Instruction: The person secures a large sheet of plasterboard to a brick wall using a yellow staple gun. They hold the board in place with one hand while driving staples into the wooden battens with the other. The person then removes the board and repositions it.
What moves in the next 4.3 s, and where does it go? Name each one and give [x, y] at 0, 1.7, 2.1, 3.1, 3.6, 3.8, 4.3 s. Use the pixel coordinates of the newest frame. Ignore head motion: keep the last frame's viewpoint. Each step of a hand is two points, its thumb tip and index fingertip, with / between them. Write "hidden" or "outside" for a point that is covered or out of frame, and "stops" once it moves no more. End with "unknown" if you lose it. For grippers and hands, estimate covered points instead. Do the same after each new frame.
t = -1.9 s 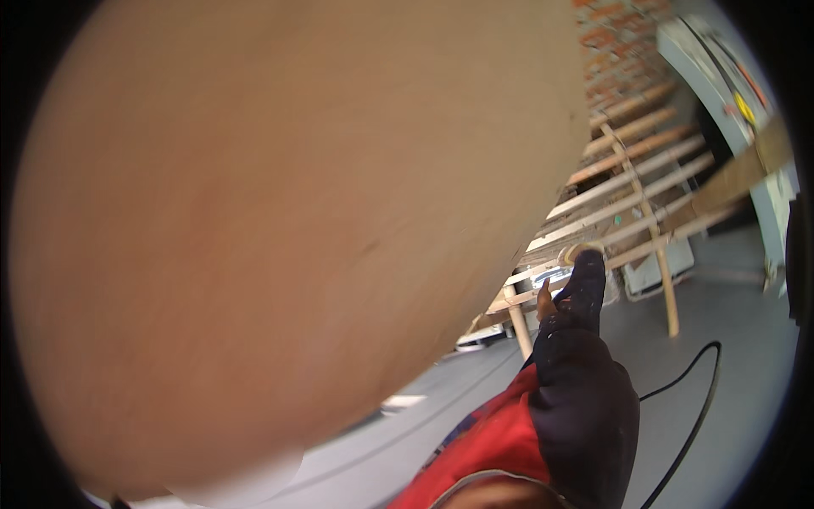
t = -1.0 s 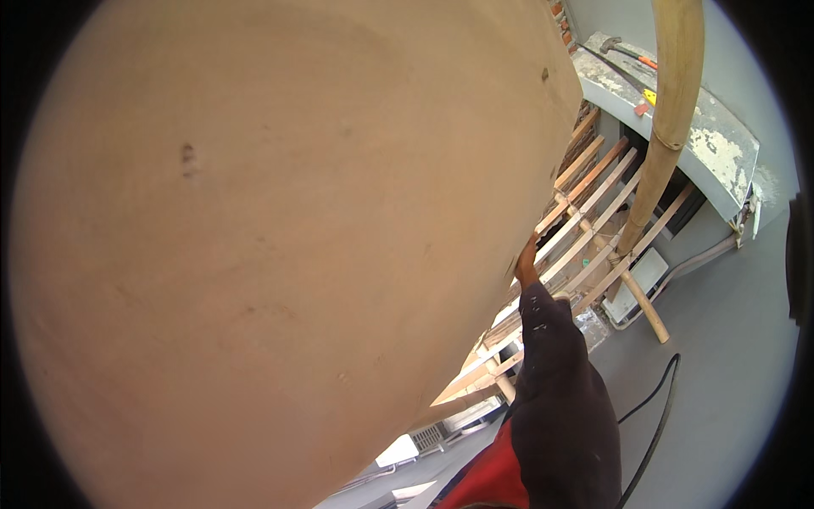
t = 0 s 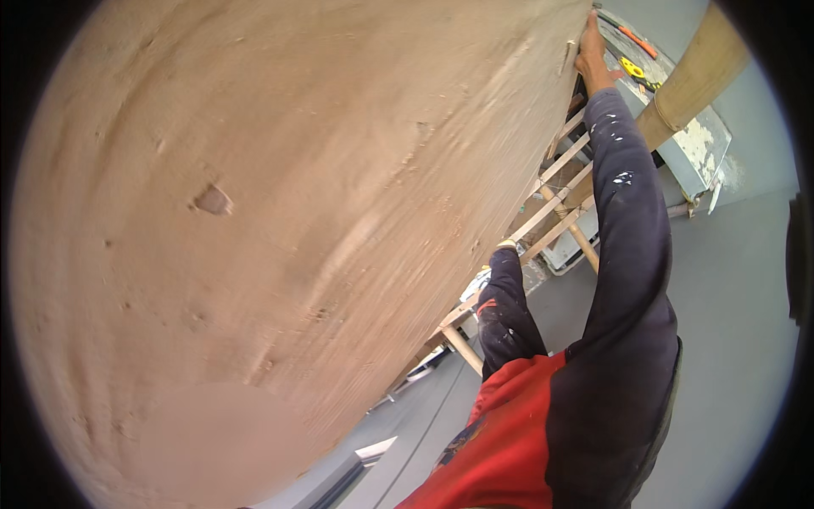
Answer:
large plywood sheet: [305, 242] [267, 317] [305, 316] [386, 261] [456, 267] [505, 282] hidden
left hand: [264, 451]/[252, 443] [315, 491]/[315, 468] [321, 494]/[314, 474] unknown

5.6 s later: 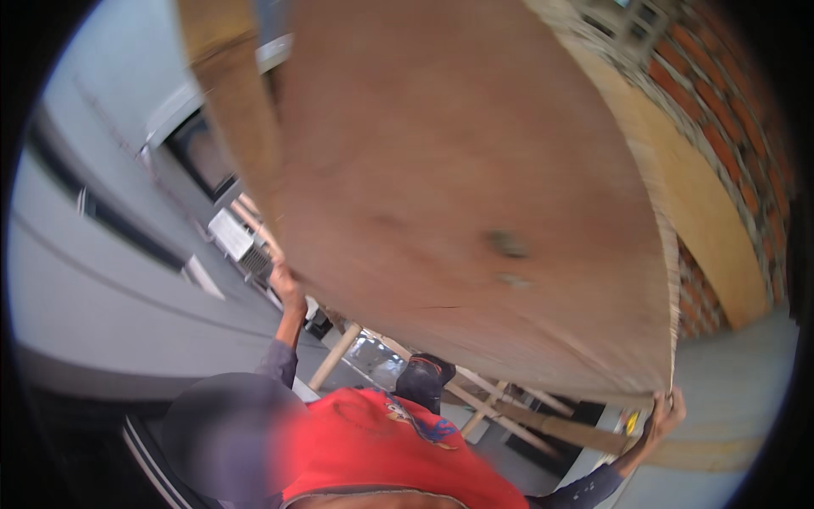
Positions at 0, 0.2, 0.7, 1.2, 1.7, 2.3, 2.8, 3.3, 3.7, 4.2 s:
large plywood sheet: [464, 229] [521, 238] [423, 239] [476, 310] [449, 276] [408, 304] [421, 296] [440, 368] [459, 376] [483, 351]
left hand: [281, 260]/[296, 252] [311, 249]/[309, 251] [294, 288]/[292, 281] [312, 283]/[303, 275] [327, 289]/[321, 280] [315, 294]/[312, 284] [313, 297]/[307, 288] [340, 357]/[339, 286] [342, 336]/[321, 320] [380, 349]/[357, 348]
right hand: [661, 392]/[667, 391] [678, 378]/[680, 379] [665, 354]/[673, 349] [648, 361]/[662, 355] [653, 379]/[663, 376] [629, 428]/[644, 425] [644, 432]/[652, 429] [562, 420]/[581, 420] [548, 402]/[568, 399] [576, 351]/[591, 344]

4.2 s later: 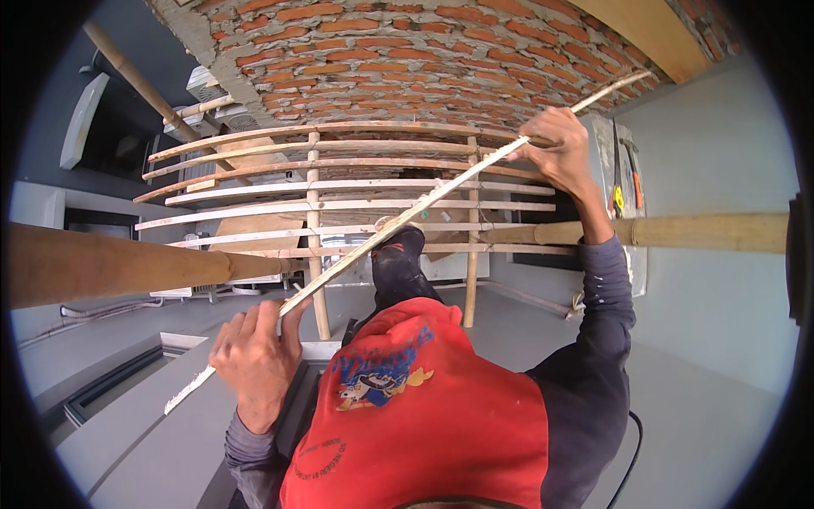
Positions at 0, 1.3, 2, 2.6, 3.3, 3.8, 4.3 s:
large plywood sheet: [401, 220] [350, 141] [340, 125] [398, 114] [422, 83] [349, 46] [432, 90]
left hand: [297, 301]/[275, 320] [278, 120]/[257, 121] [317, 119]/[309, 72] [345, 103]/[343, 96] [385, 51]/[359, 52] unknown
right hand: [513, 152]/[525, 136] [454, 71]/[461, 63] [353, 102]/[360, 90] [378, 98]/[379, 88] [393, 223]/[392, 234] [412, 180]/[393, 172] [431, 220]/[420, 212]

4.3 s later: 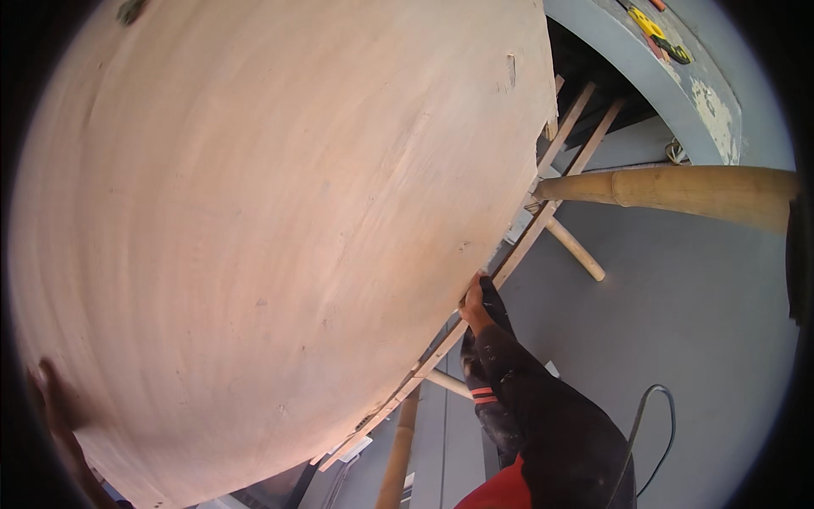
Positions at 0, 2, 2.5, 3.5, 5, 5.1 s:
large plywood sheet: [293, 216] [369, 233] [387, 252] [370, 272] stops
left hand: [51, 366]/[54, 361] [197, 202]/[189, 189] [459, 383]/[449, 381] outside [453, 506]/[443, 506] [463, 498]/[452, 498]
right hand: [479, 271]/[460, 268] [487, 269]/[483, 275] [492, 288]/[495, 279] unknown

